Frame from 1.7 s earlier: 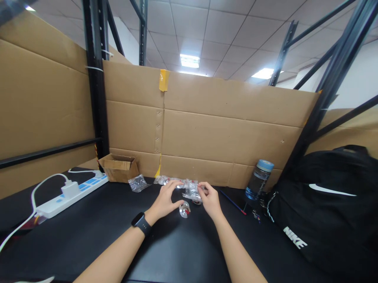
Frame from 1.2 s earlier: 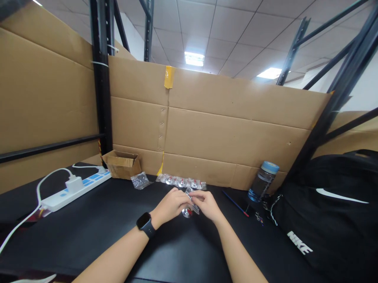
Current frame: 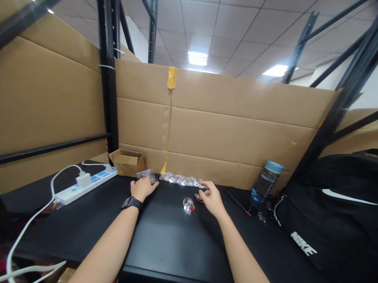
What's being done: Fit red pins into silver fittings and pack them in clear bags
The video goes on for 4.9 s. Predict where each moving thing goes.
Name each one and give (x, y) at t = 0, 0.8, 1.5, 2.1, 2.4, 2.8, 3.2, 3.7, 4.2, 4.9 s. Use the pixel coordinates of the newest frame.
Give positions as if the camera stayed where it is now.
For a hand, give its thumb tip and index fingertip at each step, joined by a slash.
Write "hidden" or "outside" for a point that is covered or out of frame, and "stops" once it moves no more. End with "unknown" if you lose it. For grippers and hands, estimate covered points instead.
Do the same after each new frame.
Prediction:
clear plastic bag: (172, 178) (172, 178) (171, 181) (170, 190) (185, 195) (192, 210) (195, 201) (192, 195) stops
silver fitting with red pin: (172, 178) (172, 178) (171, 182) (170, 189) (186, 193) (194, 208) (195, 211) (196, 215) stops
left hand: (157, 183)/(151, 181) (157, 183)/(156, 176) (170, 187)/(171, 182) (170, 185)/(171, 186) (186, 192)/(187, 192) (192, 199)/(194, 201) (190, 198)/(192, 195) (187, 190)/(183, 189) (185, 193)/(188, 179) (191, 199)/(195, 199)
right hand: (200, 190)/(199, 185) (199, 192)/(197, 189) (197, 194)/(195, 191) (196, 196)/(194, 193) (193, 196)/(193, 190) (196, 199)/(196, 201) (199, 190)/(199, 192) (197, 192)/(202, 181) (197, 193)/(198, 181) (193, 194)/(194, 183)

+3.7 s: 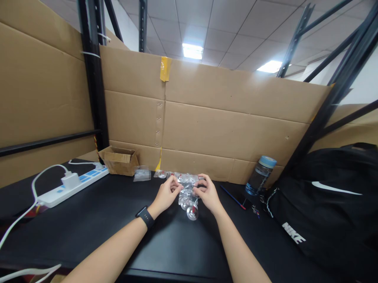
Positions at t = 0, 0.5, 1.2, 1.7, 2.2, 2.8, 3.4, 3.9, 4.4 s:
clear plastic bag: (188, 192) (188, 190) (187, 190) (145, 165) (143, 171) stops
left hand: (183, 187)/(179, 186) (181, 189)/(184, 176) (187, 196)/(191, 196) (146, 173)/(150, 171) (144, 180)/(149, 173) (150, 180)/(148, 180) (145, 180)/(147, 176) (148, 179)/(149, 176) (153, 179)/(153, 176)
right hand: (194, 188)/(198, 177) (193, 189)/(194, 178) (190, 190)/(190, 179) (192, 188)/(193, 178) (193, 188)/(194, 180) (193, 191)/(192, 183) (192, 192)/(191, 185) (198, 194)/(196, 185) (195, 196)/(194, 189)

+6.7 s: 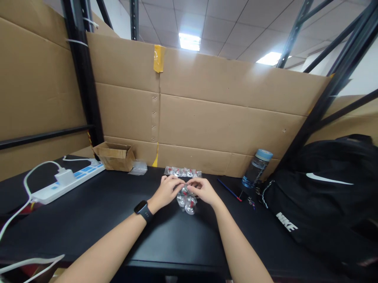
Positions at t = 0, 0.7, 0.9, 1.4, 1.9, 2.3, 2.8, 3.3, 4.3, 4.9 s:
clear plastic bag: (184, 197) (188, 183) (187, 188) (184, 182) (181, 185) (184, 181) (173, 164) (139, 167) stops
clear plastic bag: (169, 171) (169, 171) (169, 171) (169, 171) (169, 171) (169, 171) (169, 171) (169, 171) (161, 174) (159, 176)
silver fitting with red pin: (185, 194) (185, 209) stops
silver fitting with red pin: (169, 171) (169, 171) (169, 171) (169, 171) (169, 171) (169, 171) (169, 171) (169, 171) (161, 174) (158, 176)
left hand: (183, 185)/(185, 186) (183, 187)/(182, 178) (183, 185)/(185, 183) (180, 186)/(181, 167) (179, 184)/(177, 167) (180, 184)/(180, 172) (169, 174)/(173, 174) (139, 175)/(143, 170) (164, 180)/(164, 171) (156, 179)/(159, 174)
right hand: (187, 188)/(187, 185) (196, 175)/(198, 174) (195, 176)/(196, 176) (190, 182)/(194, 166) (186, 187)/(185, 184) (190, 183)/(190, 172) (188, 182)/(187, 174) (189, 183)/(189, 176) (189, 185)/(188, 179) (189, 186)/(188, 180)

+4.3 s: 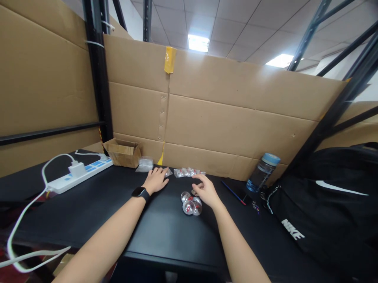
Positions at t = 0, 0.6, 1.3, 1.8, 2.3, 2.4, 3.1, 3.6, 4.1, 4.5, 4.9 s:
clear plastic bag: (166, 172) (164, 174) (163, 173) (173, 179) (189, 191) (189, 192) (191, 191) (192, 185) (188, 182) stops
silver fitting with red pin: (166, 172) (163, 174) (162, 174) (174, 176) (189, 191) (189, 191) (190, 195) (189, 198) stops
left hand: (168, 179)/(169, 170) (160, 177)/(164, 173) (163, 174)/(163, 175) (171, 174)/(172, 173) (189, 186)/(193, 184) (188, 186)/(193, 183) (188, 187)/(192, 182) (187, 185)/(190, 185) (183, 178)/(179, 178) (183, 181)/(185, 171) (190, 197)/(193, 179)
right hand: (193, 185)/(192, 179) (193, 186)/(192, 180) (194, 185)/(192, 178) (193, 185)/(192, 179) (192, 183)/(189, 183) (192, 183)/(189, 183) (195, 180)/(193, 177) (198, 177)/(199, 173) (193, 182)/(197, 177) (193, 184)/(192, 173) (192, 186)/(194, 170)

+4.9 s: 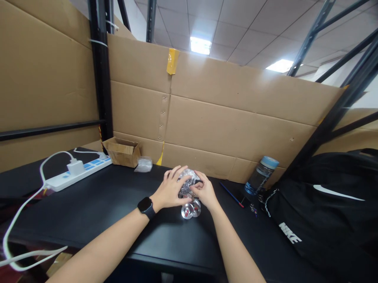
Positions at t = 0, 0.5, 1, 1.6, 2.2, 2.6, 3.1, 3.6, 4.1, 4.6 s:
clear plastic bag: (187, 182) (181, 171) (144, 161) (145, 165) stops
clear plastic bag: (178, 174) (178, 174) (178, 174) (178, 174) (178, 174) (177, 173) (171, 179) (189, 193) (192, 183) (192, 187)
silver fitting with red pin: (178, 174) (178, 174) (178, 174) (178, 174) (178, 174) (177, 173) (171, 179) (187, 194) (191, 188) (206, 205)
left hand: (189, 198)/(192, 180) (179, 178)/(183, 179) (146, 165)/(148, 164) (150, 171)/(151, 169) (180, 188)/(183, 184) (177, 186)/(179, 177) (171, 183)/(171, 178) (186, 183)/(189, 183) (184, 181)/(186, 181) (185, 181)/(185, 176)
right hand: (191, 187)/(193, 171) (190, 185)/(193, 172) (192, 184)/(193, 175) (194, 191)/(191, 182) (199, 197)/(191, 189) (199, 196)/(192, 184) (198, 196)/(194, 182) (190, 185)/(189, 181) (196, 178)/(194, 178) (197, 177)/(198, 173)

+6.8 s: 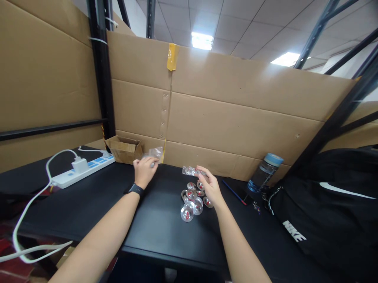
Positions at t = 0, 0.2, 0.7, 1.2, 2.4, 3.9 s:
clear plastic bag: (154, 154) (148, 159) (148, 162) (146, 164) (149, 157) (148, 158)
left hand: (157, 163)/(159, 162) (146, 165)/(150, 162) (150, 169)/(153, 166) (151, 173)/(150, 172) (152, 160)/(151, 162) (180, 170)/(182, 166)
right hand: (199, 175)/(196, 169) (200, 174)/(198, 168) (197, 177)/(195, 172) (195, 179)/(193, 175) (194, 182)/(192, 177) (196, 176)/(193, 167)

